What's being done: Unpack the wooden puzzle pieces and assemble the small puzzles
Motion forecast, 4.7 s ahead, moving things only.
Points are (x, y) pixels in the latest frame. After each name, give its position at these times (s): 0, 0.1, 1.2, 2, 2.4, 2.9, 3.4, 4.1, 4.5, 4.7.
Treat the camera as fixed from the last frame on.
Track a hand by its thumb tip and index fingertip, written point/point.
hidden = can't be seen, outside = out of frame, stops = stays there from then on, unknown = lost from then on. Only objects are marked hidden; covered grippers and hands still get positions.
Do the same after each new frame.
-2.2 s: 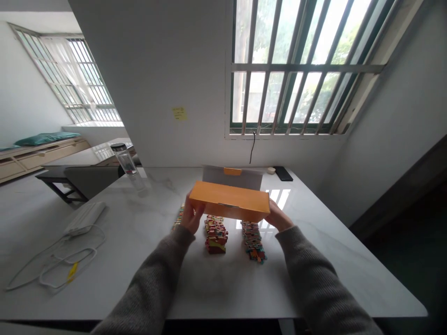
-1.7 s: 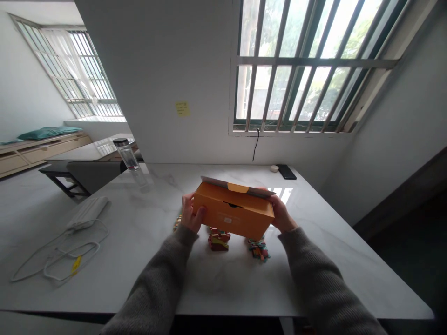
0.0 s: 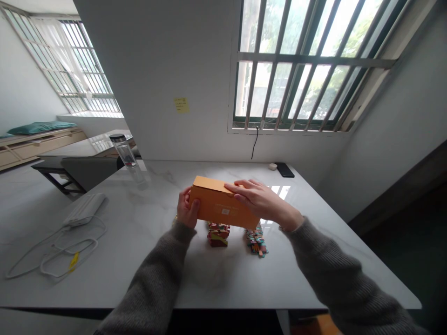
orange puzzle box: (223, 202) (221, 201) (205, 193) (280, 197) (276, 195) (310, 196) (316, 194) stops
pink-blue stack of puzzle pieces: (256, 239) (256, 239) (256, 239) (256, 239) (256, 239) (256, 239) (256, 239) (255, 230) (252, 222) (251, 219)
left hand: (197, 199)/(191, 187) (195, 199)/(190, 188) (200, 193)/(203, 189) (205, 210)/(204, 202) (208, 211)/(210, 205) (211, 214)/(215, 212) (216, 218)/(219, 215) (218, 242)/(219, 210) stops
right hand: (236, 196)/(224, 186) (234, 199)/(224, 185) (233, 205)/(229, 193) (298, 199)/(293, 203) (276, 207)/(277, 196) (306, 206)/(303, 196) (299, 204)/(300, 191) (257, 257)/(250, 221) (253, 244)/(247, 214) (252, 240)/(248, 210)

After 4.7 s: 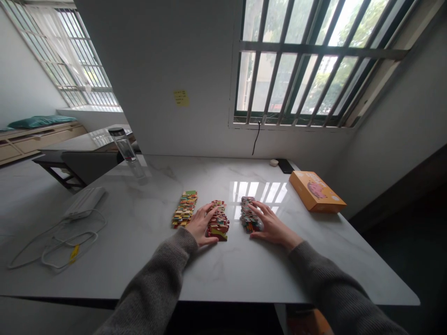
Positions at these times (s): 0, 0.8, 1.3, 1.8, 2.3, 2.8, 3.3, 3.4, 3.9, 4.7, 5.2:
yellow-green stack of puzzle pieces: (184, 209) (184, 209) (184, 209) (184, 209) (184, 209) (184, 209) (184, 209) (184, 209) (184, 211) (180, 214) (199, 223)
red stack of puzzle pieces: (219, 221) (218, 221) (218, 219) (220, 217) (230, 210) (227, 209) stops
pink-blue stack of puzzle pieces: (251, 215) (248, 218) (250, 218) (249, 216) (253, 206) stops
left hand: (215, 239)/(218, 207) (219, 237)/(224, 200) (220, 232)/(227, 203) (221, 229)/(228, 204) (230, 222)/(237, 201) (219, 203)/(221, 184) (198, 201)/(196, 190) (198, 205)/(196, 191) (185, 232)/(199, 201) (180, 224)/(200, 206) (197, 232)/(217, 208)
right hand: (251, 235)/(248, 206) (234, 216)/(231, 204) (243, 210)/(238, 202) (240, 217)/(236, 206) (244, 215)/(241, 211) (247, 210)/(242, 199) (228, 228)/(220, 219) (226, 229)/(217, 221) (233, 225)/(221, 214) (233, 225)/(221, 214) (219, 234)/(210, 223)

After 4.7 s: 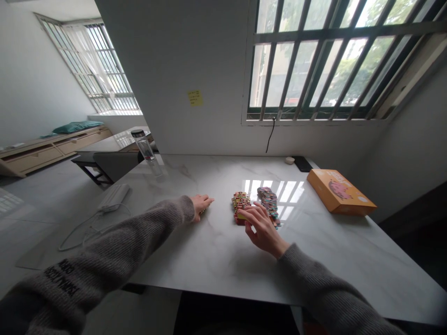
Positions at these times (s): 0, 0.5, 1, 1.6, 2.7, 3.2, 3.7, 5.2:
yellow-green stack of puzzle pieces: (199, 210) (217, 219) (219, 221) (216, 225) (239, 238) (241, 239) stops
green puzzle piece: hidden hidden hidden hidden (238, 231) (242, 234) (242, 233) (244, 221)
left hand: (196, 220)/(215, 203) (212, 228)/(231, 206) (217, 230)/(232, 204) (219, 236)/(217, 204) (245, 256)/(239, 222) (234, 227)/(238, 220) (237, 230)/(236, 218) (243, 232)/(245, 223)
right hand: (249, 223)/(237, 212) (235, 231)/(226, 220) (221, 228)/(219, 217) (222, 236)/(214, 211) (243, 250)/(227, 242) (254, 229)/(248, 224) (250, 232)/(247, 223) (251, 212)/(254, 211)

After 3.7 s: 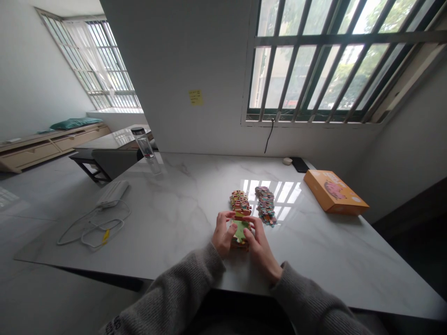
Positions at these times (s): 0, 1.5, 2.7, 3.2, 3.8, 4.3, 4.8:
green puzzle piece: (240, 229) (242, 216) (192, 203) stops
green, yellow and red puzzle piece: hidden (241, 233) (238, 231) (241, 232) (243, 215) (251, 222) (250, 220)
left hand: (235, 226)/(234, 214) (240, 228)/(242, 219) (189, 205)/(189, 206) (236, 240)/(240, 227) (244, 228)/(237, 220) (243, 234)/(245, 226) (243, 232)/(241, 221)
right hand: (247, 228)/(245, 219) (248, 208)/(251, 208) (245, 238)/(240, 229) (244, 239)/(245, 223) (251, 220)/(255, 202) (253, 216)/(257, 206) (253, 214)/(254, 213)

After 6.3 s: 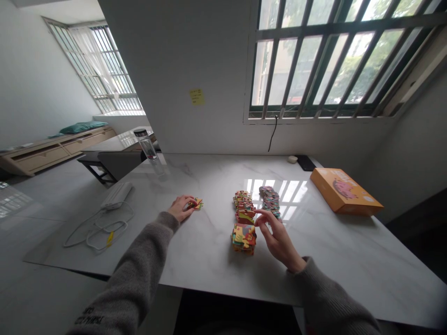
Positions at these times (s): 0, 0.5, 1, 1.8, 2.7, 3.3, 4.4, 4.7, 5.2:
yellow, orange and purple puzzle piece: (244, 234) (244, 234) (244, 234) (245, 227) (244, 225) (244, 226) (246, 217) stops
left hand: (192, 209)/(195, 205) (190, 208)/(191, 203) (192, 205)/(187, 202) (191, 205)/(185, 202) (189, 204)/(185, 200) (185, 206)/(196, 199) (241, 229)/(240, 216) (249, 239)/(245, 227) (238, 221)/(237, 219)
right hand: (261, 221)/(255, 213) (259, 224)/(253, 215) (250, 243)/(245, 232) (251, 235)/(250, 221) (252, 234)/(252, 217) (252, 234)/(252, 217) (256, 226)/(257, 206) (256, 215)/(257, 201) (249, 222)/(248, 204)

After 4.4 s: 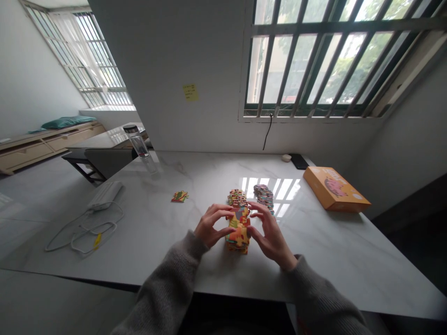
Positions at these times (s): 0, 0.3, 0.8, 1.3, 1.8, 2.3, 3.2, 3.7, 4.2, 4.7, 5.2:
yellow, orange and purple puzzle piece: (240, 217) (242, 218) (239, 217) (237, 224) (184, 191) (181, 196) stops
orange and yellow puzzle piece: (237, 234) (237, 234) (237, 234) (237, 234) (237, 234) (237, 234) (237, 234) (237, 234) (236, 233) (238, 233) (237, 220)
left hand: (235, 229)/(234, 216) (242, 238)/(239, 226) (232, 220)/(231, 218) (237, 235)/(241, 222) (186, 197)/(187, 188) (178, 202)/(180, 198) (186, 199)/(182, 195) (190, 197)/(191, 194) (236, 242)/(238, 229) (237, 242)/(236, 229) (233, 230)/(230, 221)
right hand: (250, 225)/(251, 206) (250, 214)/(251, 200) (243, 221)/(242, 204) (244, 221)/(238, 212) (261, 213)/(254, 205) (261, 217)/(256, 207) (256, 223)/(250, 212) (246, 229)/(241, 221) (240, 238)/(237, 233) (247, 242)/(240, 233) (249, 228)/(246, 209)

